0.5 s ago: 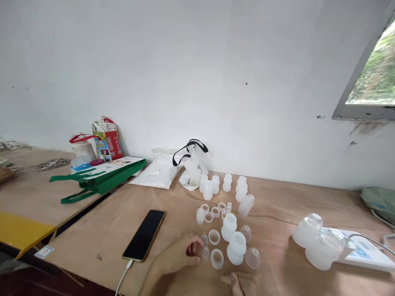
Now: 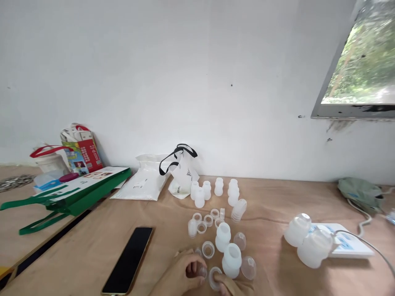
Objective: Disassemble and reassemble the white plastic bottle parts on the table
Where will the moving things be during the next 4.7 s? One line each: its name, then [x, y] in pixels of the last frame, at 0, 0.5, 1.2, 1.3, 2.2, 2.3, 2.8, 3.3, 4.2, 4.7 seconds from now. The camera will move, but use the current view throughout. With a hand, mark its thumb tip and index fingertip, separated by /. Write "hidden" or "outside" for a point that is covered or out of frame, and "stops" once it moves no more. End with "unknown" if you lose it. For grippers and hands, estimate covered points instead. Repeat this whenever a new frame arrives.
white plastic screw ring: [216, 278] [219, 280] [219, 285] [217, 281] [214, 283] [214, 278] [215, 272] [216, 266] [219, 285] outside
clear silicone nipple: [201, 271] [204, 269] [197, 274] [197, 271] outside [218, 295] outside [229, 277] [224, 287] outside
left hand: [203, 282]/[206, 271] [210, 273]/[207, 269] [204, 278]/[198, 271] [204, 276]/[201, 258] outside/[220, 276] [209, 264]/[214, 258] [220, 286]/[217, 283] [216, 261]/[214, 267] [222, 277]/[223, 276] outside/[224, 295]

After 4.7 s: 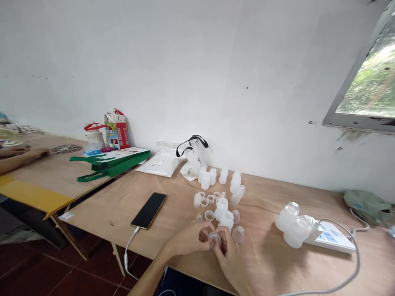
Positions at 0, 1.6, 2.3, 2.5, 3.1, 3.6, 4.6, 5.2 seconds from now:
white plastic screw ring: [214, 239] [215, 242] [201, 225] [195, 218] [198, 241] [201, 231] [231, 219] [240, 217]
clear silicone nipple: [214, 242] [215, 241] [200, 224] [194, 218] [197, 241] [200, 230] [235, 216] [242, 216]
white plastic bottle body: [226, 220] [226, 220] [226, 220] [226, 220] [226, 220] [225, 225] [225, 225] [219, 228]
left hand: [215, 244]/[215, 239] [212, 252]/[218, 243] [203, 221]/[203, 223] [194, 217]/[198, 217] [199, 245]/[203, 245] [201, 226]/[207, 227] [231, 246]/[220, 212] [227, 237]/[227, 217]
right hand: [216, 238]/[214, 240] [216, 242]/[216, 242] [213, 241]/[209, 232] [214, 241]/[209, 237] [213, 241]/[206, 246] [234, 229]/[229, 228] [238, 222]/[235, 218] [247, 221]/[245, 216]

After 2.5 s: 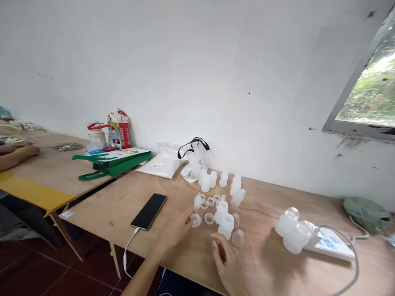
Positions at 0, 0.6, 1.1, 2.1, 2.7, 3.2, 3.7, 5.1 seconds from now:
white plastic screw ring: [195, 220] [197, 244] [201, 234] [232, 222] [240, 220] [233, 233] [230, 236] [227, 244]
clear silicone nipple: [194, 220] [197, 243] [200, 232] [235, 219] [242, 220] [238, 233] [236, 236] [234, 243]
white plastic bottle body: [226, 226] [226, 226] [226, 228] [225, 228] [220, 230] [218, 234] [215, 238] [210, 248]
left hand: [195, 219]/[198, 219] [198, 247]/[203, 248] [201, 228]/[207, 230] [231, 249]/[220, 215] [227, 240]/[227, 220] [225, 251]/[222, 226] [227, 256]/[228, 228] [222, 256]/[224, 237]
right hand: [214, 243]/[209, 240] [213, 243]/[206, 249] [234, 232]/[229, 231] [239, 225]/[235, 221] [248, 225]/[245, 220] [239, 236]/[237, 233] [237, 231]/[236, 244] [232, 241]/[230, 239]

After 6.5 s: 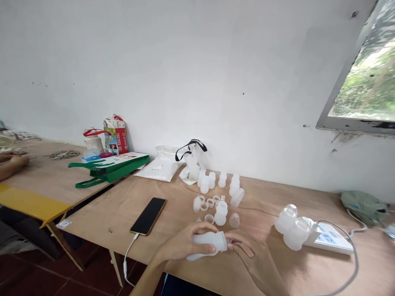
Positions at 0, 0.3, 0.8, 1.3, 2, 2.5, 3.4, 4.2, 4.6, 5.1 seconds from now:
white plastic screw ring: [222, 242] [225, 245] [224, 243] [222, 239] [212, 208] [222, 213] [230, 234] [245, 224] [249, 220] [249, 221]
clear silicone nipple: [228, 242] [231, 244] [230, 243] [229, 239] [217, 206] [228, 213] [238, 235] [248, 220] [251, 214] [251, 215]
white plastic bottle body: [206, 244] [209, 244] [209, 242] [208, 239] [198, 214] [202, 216] [214, 234] [237, 231] [246, 229] [246, 230]
clear dome bottle cap: hidden hidden hidden hidden [238, 237] [247, 219] [237, 235] [247, 221] [251, 216] [251, 217]
left hand: [218, 254]/[219, 235] [220, 261]/[222, 237] [220, 258]/[221, 235] [219, 257]/[219, 232] [206, 221]/[201, 206] [209, 224]/[201, 211] [223, 242]/[215, 228] [231, 258]/[229, 240] [230, 259]/[231, 241] [223, 248]/[229, 240]
right hand: [229, 243]/[223, 240] [231, 234]/[232, 256] [230, 237]/[229, 249] [229, 241]/[225, 236] [243, 237]/[239, 234] [256, 225]/[253, 215] [242, 241]/[236, 231] unknown

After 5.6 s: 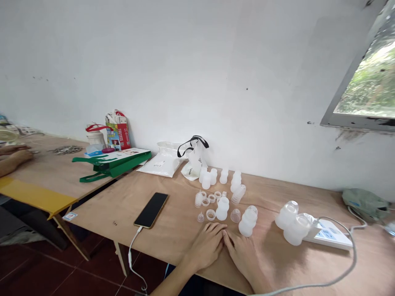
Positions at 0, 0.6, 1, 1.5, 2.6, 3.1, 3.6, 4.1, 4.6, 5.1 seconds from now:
white plastic screw ring: [250, 216] [250, 216] [250, 216] [250, 216] [253, 217] [269, 214] [282, 216] stops
clear silicone nipple: [252, 210] [252, 210] [252, 210] [252, 210] [255, 212] [271, 208] [286, 210] [284, 208] stops
white plastic bottle body: [247, 224] [247, 224] [247, 224] [247, 224] [249, 225] [264, 221] [276, 221] stops
clear dome bottle cap: [252, 212] [252, 212] [252, 212] [252, 212] [254, 213] [270, 210] [285, 212] [283, 210] stops
left hand: [222, 242]/[229, 236] [222, 242]/[230, 234] [220, 241]/[230, 233] [222, 241]/[230, 233] [224, 239]/[232, 234] [224, 239]/[231, 233] [224, 239]/[231, 233] [224, 239]/[231, 233] [214, 224]/[216, 219] [210, 222]/[210, 224]
right hand: [226, 233]/[224, 241] [225, 232]/[224, 239] [225, 232]/[223, 239] [225, 231]/[223, 239] [250, 222]/[255, 212] [267, 217]/[271, 207] [274, 217]/[291, 209] [270, 216]/[288, 207] [235, 226]/[230, 220] [224, 234]/[221, 233]

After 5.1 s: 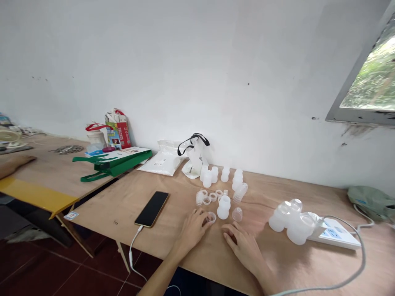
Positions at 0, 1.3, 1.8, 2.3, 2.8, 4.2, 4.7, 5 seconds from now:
white plastic screw ring: [211, 217] [214, 211] [223, 226] [224, 226] [233, 235] [233, 230] [224, 229] [223, 228]
clear silicone nipple: hidden [232, 217] [226, 225] [226, 226] [235, 235] [233, 229] [224, 229] [223, 230]
left hand: [211, 221]/[211, 222] [219, 219]/[212, 207] [226, 232]/[230, 220] [227, 232]/[231, 222] [237, 244]/[240, 237] [233, 242]/[237, 223] [223, 225]/[229, 225] [226, 228]/[228, 226]
right hand: [226, 233]/[222, 232] [234, 223]/[234, 223] [229, 229]/[224, 228] [229, 228]/[224, 226] [229, 231]/[231, 231] [228, 227]/[232, 228] [223, 228]/[223, 230] [222, 228]/[222, 228]

